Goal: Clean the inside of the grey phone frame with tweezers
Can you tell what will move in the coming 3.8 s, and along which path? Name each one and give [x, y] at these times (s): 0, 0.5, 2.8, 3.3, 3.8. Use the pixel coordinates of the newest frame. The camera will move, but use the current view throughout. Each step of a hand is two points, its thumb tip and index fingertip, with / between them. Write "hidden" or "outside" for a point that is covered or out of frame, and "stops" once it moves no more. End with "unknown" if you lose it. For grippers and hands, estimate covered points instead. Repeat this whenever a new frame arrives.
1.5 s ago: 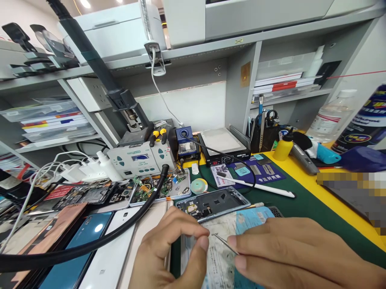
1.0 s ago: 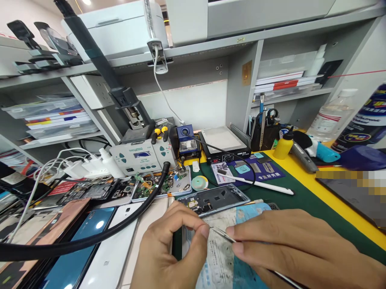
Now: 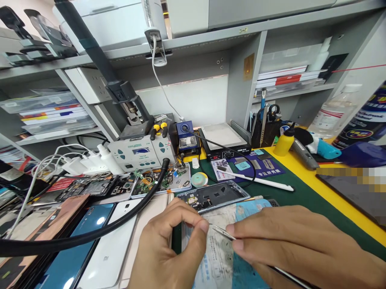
metal tweezers: [241, 245] [284, 203] [265, 210] [273, 215] [284, 222]
left hand: [204, 221]/[207, 235] [178, 204]/[183, 218] unknown
right hand: [254, 249]/[238, 252] [240, 217]/[237, 210] [245, 222]/[244, 220] [254, 240]/[250, 231] [246, 240]/[249, 239]

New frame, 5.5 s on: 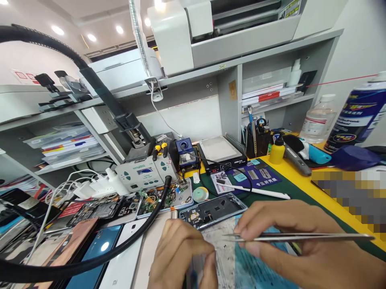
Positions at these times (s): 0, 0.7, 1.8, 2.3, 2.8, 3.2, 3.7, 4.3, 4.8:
metal tweezers: [296, 237] [259, 227] [254, 225] [253, 224] [248, 221] [246, 222] [246, 222] [262, 197] [256, 200]
left hand: [204, 246]/[214, 255] [210, 243]/[208, 255] [214, 241]/[207, 255] [213, 239]/[208, 254] [207, 244]/[208, 250] [204, 251]/[211, 247] [203, 252]/[212, 252] [188, 230]/[190, 221] [194, 235]/[198, 219]
right hand: [249, 248]/[245, 247] [235, 251]/[231, 241] [230, 244]/[227, 236] [231, 241]/[229, 237] [229, 234]/[229, 232] [228, 232]/[230, 231] [227, 231]/[229, 233] [237, 207]/[238, 207] [235, 208]/[236, 207]

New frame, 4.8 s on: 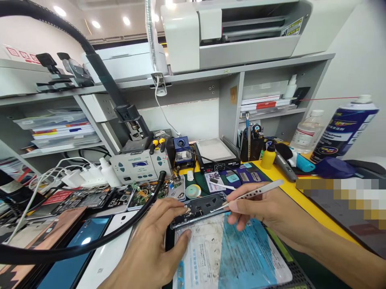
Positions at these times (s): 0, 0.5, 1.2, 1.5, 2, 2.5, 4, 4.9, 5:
metal tweezers: [246, 197] [243, 198] [256, 197] [253, 199] [249, 200] stops
grey phone frame: [199, 210] [201, 209] [199, 190] [207, 194] stops
left hand: [185, 227]/[190, 213] [193, 231]/[199, 201] [195, 212]/[193, 189] [205, 217]/[195, 187] [204, 219]/[195, 186] [205, 217]/[195, 185] [203, 216]/[191, 184] [204, 214]/[190, 181] [204, 215]/[190, 181]
right hand: [226, 202]/[227, 202] [224, 205]/[226, 205] [236, 202]/[236, 201] [233, 205]/[234, 205] [230, 206]/[232, 206] stops

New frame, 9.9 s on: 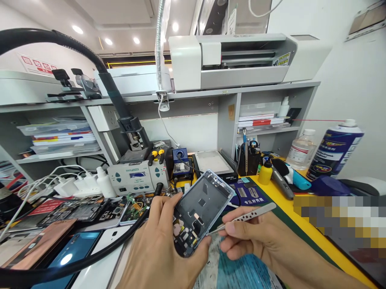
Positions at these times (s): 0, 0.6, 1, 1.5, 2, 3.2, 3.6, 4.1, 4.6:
metal tweezers: [242, 218] [248, 220] [284, 196] [274, 207] [273, 207] [283, 205] [285, 206] [286, 206] [268, 206]
grey phone frame: [202, 211] [202, 212] [202, 215] [213, 227] [213, 230] [208, 218] [208, 219] [209, 221] [208, 229]
left hand: [198, 230]/[185, 194] [194, 229]/[183, 194] [194, 234]/[185, 195] [194, 247]/[199, 202] [189, 248]/[198, 202] [186, 234]/[160, 181] [187, 237]/[161, 182] [189, 237]/[161, 183] [188, 247]/[189, 199]
right hand: [222, 221]/[224, 220] [229, 225]/[229, 225] [258, 192]/[252, 192] [235, 211]/[232, 197] [237, 211]/[237, 197] [245, 202]/[239, 189] [244, 204]/[238, 193] [246, 205]/[238, 192] [234, 209]/[233, 198]

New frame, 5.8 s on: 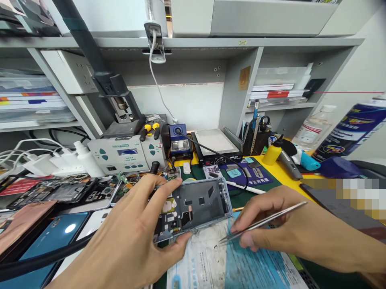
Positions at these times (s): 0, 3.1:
metal tweezers: [262, 222] [248, 263]
grey phone frame: [192, 209] [208, 226]
left hand: [180, 223]/[182, 182] [185, 246]/[189, 193]
right hand: [236, 240]/[236, 239] [245, 281]/[245, 269]

